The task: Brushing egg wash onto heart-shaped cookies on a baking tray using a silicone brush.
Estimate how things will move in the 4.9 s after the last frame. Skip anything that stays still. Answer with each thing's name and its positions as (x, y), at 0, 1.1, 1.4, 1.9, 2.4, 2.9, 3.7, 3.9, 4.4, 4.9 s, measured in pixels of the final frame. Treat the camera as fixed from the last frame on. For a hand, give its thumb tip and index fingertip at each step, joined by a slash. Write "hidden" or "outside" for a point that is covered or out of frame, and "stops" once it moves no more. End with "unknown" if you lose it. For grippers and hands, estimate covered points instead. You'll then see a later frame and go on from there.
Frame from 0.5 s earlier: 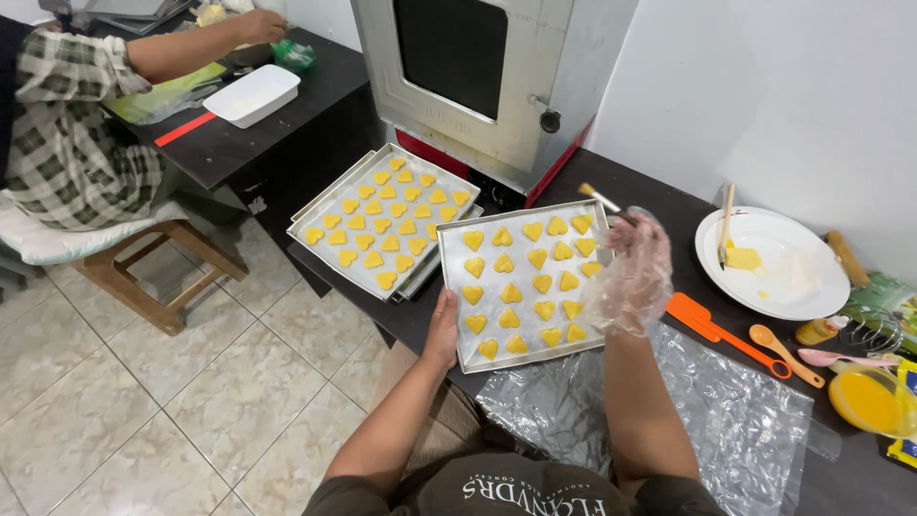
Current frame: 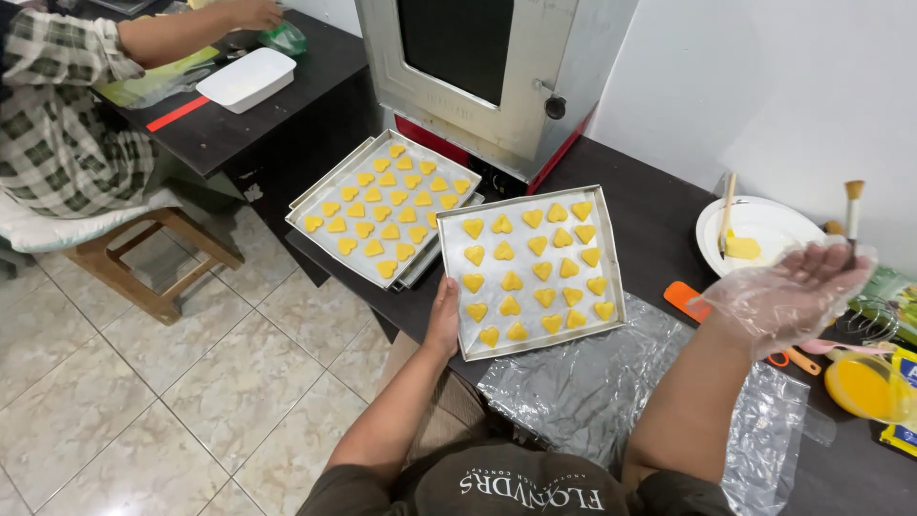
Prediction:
small pastry brush with white handle: (853, 218) hidden hidden outside (907, 379) (907, 378) outside outside outside outside

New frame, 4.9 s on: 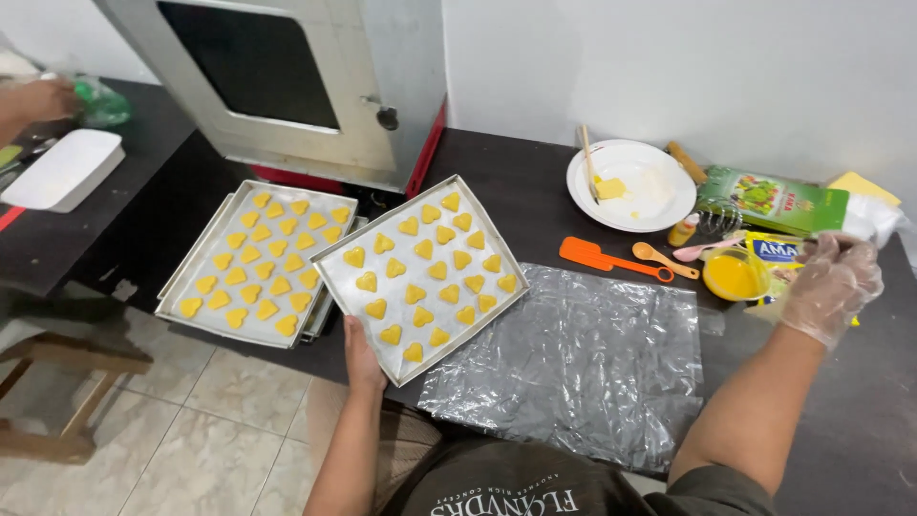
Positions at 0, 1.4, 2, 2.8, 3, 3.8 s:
small pastry brush with white handle: (797, 241) (442, 219) (428, 235) stops
right hand: (835, 234)/(847, 247) (470, 219)/(471, 217) (452, 231)/(457, 231) stops

